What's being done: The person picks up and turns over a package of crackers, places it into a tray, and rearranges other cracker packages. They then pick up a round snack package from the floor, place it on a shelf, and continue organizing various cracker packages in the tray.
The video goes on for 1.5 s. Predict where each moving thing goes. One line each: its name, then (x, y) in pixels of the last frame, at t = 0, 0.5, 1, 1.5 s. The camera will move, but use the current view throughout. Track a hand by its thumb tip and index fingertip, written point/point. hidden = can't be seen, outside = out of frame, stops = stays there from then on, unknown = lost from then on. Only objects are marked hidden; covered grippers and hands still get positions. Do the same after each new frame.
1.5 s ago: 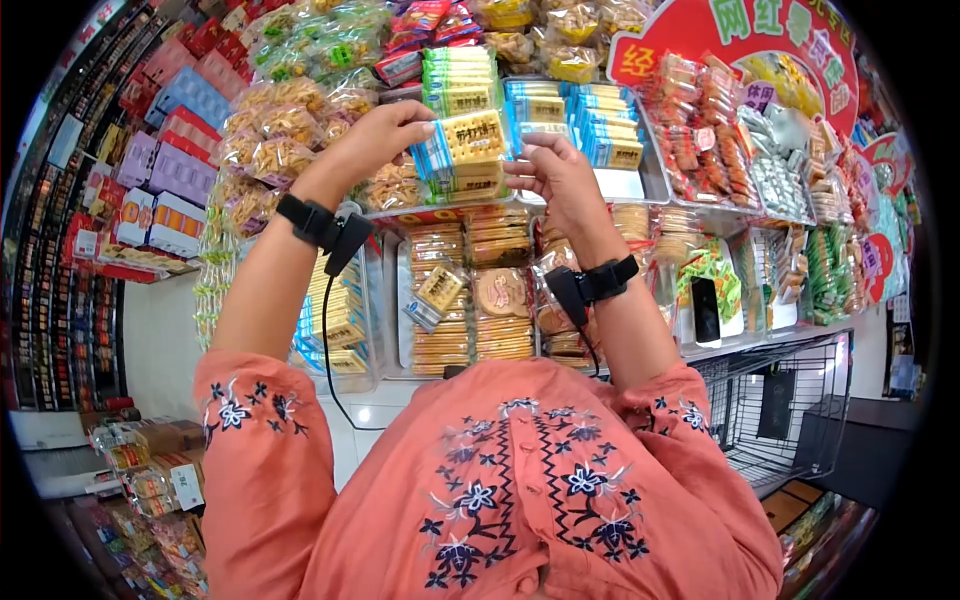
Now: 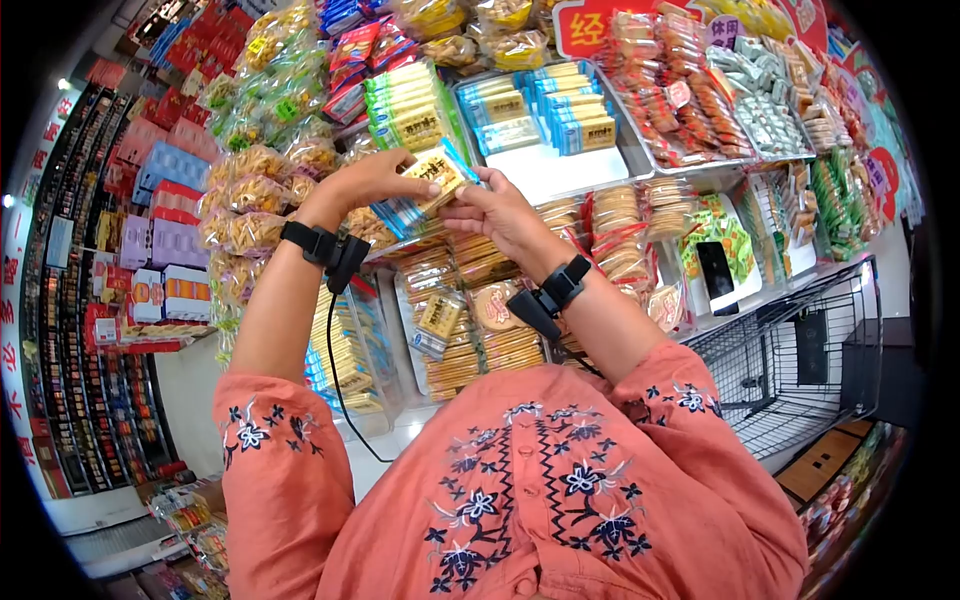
stack of blue and yellow cracker packages: (427, 186) (467, 102) (519, 102) (512, 101)
left hand: (431, 189)/(411, 172) (480, 109)/(452, 96) (520, 122)/(496, 81) (511, 120)/(491, 83)
right hand: (460, 186)/(466, 172) (527, 127)/(520, 130) (540, 131)/(532, 134) (539, 129)/(530, 133)

